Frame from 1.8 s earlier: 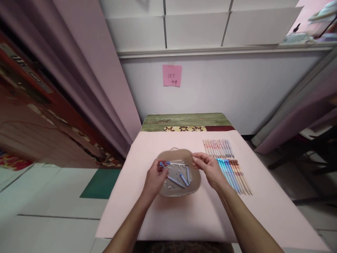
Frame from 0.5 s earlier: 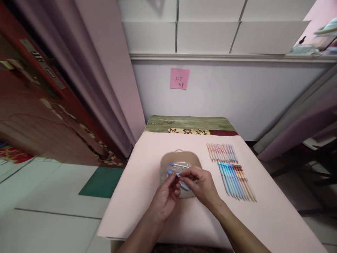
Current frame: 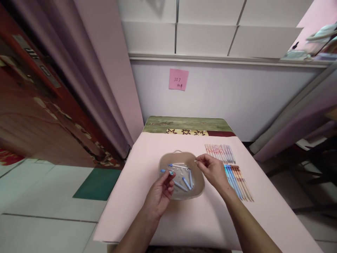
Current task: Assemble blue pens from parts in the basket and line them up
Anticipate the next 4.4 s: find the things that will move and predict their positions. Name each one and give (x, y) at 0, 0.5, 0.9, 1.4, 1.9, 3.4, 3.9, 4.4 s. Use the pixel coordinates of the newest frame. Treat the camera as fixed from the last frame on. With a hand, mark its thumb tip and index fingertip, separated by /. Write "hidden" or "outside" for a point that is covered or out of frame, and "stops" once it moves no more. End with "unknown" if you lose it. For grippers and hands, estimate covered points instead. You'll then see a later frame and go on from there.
light blue pen upper barrel: (167, 171) (165, 171) (166, 173) (166, 175) (156, 173) (176, 175) (156, 172) (154, 172)
light blue pen lower barrel: (180, 186) (180, 186) (180, 186) (180, 186) (180, 186) hidden (177, 183) (178, 172)
left hand: (168, 172)/(169, 173) (166, 171)/(167, 171) (168, 172)/(168, 174) (166, 173)/(167, 176) (155, 172)/(156, 174) (179, 173)/(181, 177) (155, 171)/(157, 173) (156, 170)/(157, 172)
right hand: (198, 162)/(196, 162) (179, 168)/(179, 168) (174, 175)/(172, 176) (170, 175)/(172, 176) (184, 178)/(183, 179) (187, 178)/(185, 180) (179, 177)/(179, 177) (179, 174)/(178, 173)

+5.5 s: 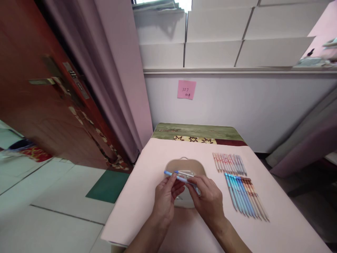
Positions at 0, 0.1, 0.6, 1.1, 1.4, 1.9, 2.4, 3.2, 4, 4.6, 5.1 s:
light blue pen upper barrel: (171, 175) (172, 176) (175, 179) (177, 185) (177, 191) (210, 183) (206, 187) (190, 194) (218, 188) (226, 181) (225, 179)
light blue pen lower barrel: (187, 183) (188, 183) (194, 190) (190, 199) (191, 207) (217, 207) (215, 209) (200, 217) (223, 207) hidden hidden
blue pen cap with clip: (176, 171) (176, 171) (176, 171) (176, 171) (176, 171) (180, 170) (184, 169) (185, 185) (216, 180) (225, 176) (223, 174)
left hand: (177, 174)/(179, 176) (179, 175)/(180, 177) (183, 181)/(183, 181) (185, 189)/(185, 189) (185, 197)/(186, 198) (181, 167)/(181, 169) (188, 171)/(187, 170) (187, 188)/(184, 186) (197, 204)/(191, 193) (181, 210)/(178, 207) (166, 191)/(162, 186)
right hand: (191, 183)/(188, 182) (192, 184)/(190, 183) (197, 192)/(197, 192) (194, 202)/(193, 210) (191, 213)/(190, 217) (216, 204)/(211, 204) (214, 206)/(208, 202) (200, 220)/(196, 214) (222, 208)/(222, 208) (231, 191)/(232, 193) (228, 184)/(229, 185)

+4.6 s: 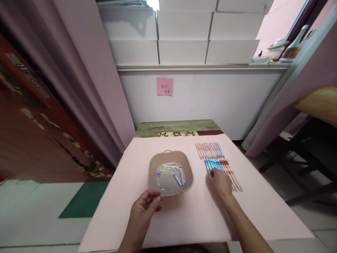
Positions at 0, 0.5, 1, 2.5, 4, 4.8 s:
periwinkle pen upper barrel: (177, 180) (177, 180) hidden (149, 168) (147, 170) (143, 172)
left hand: (162, 196)/(160, 195) (147, 182)/(143, 180) (151, 167)/(148, 166) (148, 163)/(149, 164) (146, 167)/(148, 164) (140, 169)/(142, 167)
right hand: (211, 174)/(212, 176) (207, 168)/(208, 169) (177, 177)/(175, 178) (175, 160)/(174, 163) (177, 166)/(179, 167) (176, 164)/(175, 167)

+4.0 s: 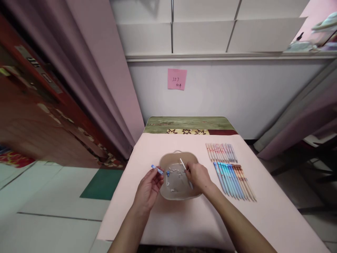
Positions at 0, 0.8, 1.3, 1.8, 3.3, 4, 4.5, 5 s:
periwinkle pen upper barrel: (157, 169) (153, 171) (154, 171) (157, 172) (157, 172) (166, 175) stops
white pen refill: (183, 164) (176, 170) stops
left hand: (157, 170)/(159, 167) (151, 171)/(154, 170) (153, 172)/(156, 170) (156, 173)/(158, 172) (153, 173)/(154, 172) (162, 175)/(163, 174) stops
right hand: (188, 169)/(189, 170) (187, 166)/(185, 168) (185, 170)/(183, 171) (183, 174)/(183, 171) (184, 177)/(184, 177) (171, 173)/(172, 168) (168, 180)/(166, 178) (168, 177)/(169, 172)

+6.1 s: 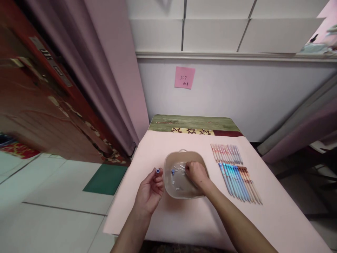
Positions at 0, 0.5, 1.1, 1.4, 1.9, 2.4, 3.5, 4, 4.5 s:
periwinkle pen upper barrel: (157, 171) (158, 172) (161, 172) (166, 173) (170, 174) (165, 171) stops
white pen refill: (182, 167) (182, 167) (182, 167) (182, 167) (182, 167) (182, 167) (185, 162) (178, 179) (172, 176)
left hand: (156, 171)/(158, 170) (157, 171)/(159, 171) (159, 172)/(161, 172) (165, 172)/(166, 172) (171, 175)/(171, 175) (163, 171)/(164, 171) (164, 172)/(165, 171) (166, 172)/(167, 171) (167, 173)/(166, 171)
right hand: (189, 169)/(187, 170) (193, 167)/(191, 168) (185, 168)/(183, 169) (183, 167)/(180, 167) (177, 175)/(174, 178) (194, 166)/(193, 168) (191, 169)/(189, 168) (189, 185)/(186, 187) (182, 183)/(181, 186)

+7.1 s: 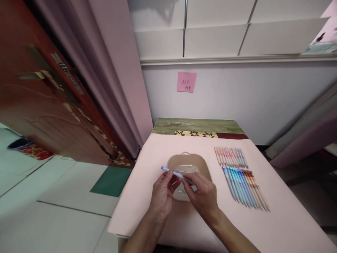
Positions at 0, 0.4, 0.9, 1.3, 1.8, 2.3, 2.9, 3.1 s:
periwinkle pen upper barrel: (168, 171) (169, 169) (168, 168) (167, 169) (169, 166) (183, 165) (184, 167) (180, 168)
periwinkle pen lower barrel: (185, 179) (183, 177) (188, 184) (181, 181) (192, 182) (216, 172) (219, 169) (213, 169)
white pen refill: hidden hidden hidden hidden (181, 174) (200, 162) stops
left hand: (173, 171)/(172, 172) (177, 171)/(176, 171) (173, 170)/(173, 169) (174, 172)/(174, 171) (173, 167)/(173, 165) (190, 167)/(187, 167) (185, 168)/(187, 169) (182, 169)/(182, 168)
right hand: (185, 180)/(183, 178) (186, 178)/(185, 181) (185, 183)/(185, 184) (184, 181)/(180, 191) (189, 186)/(188, 191) (201, 170)/(196, 173) (204, 168)/(200, 171) (202, 167)/(199, 171)

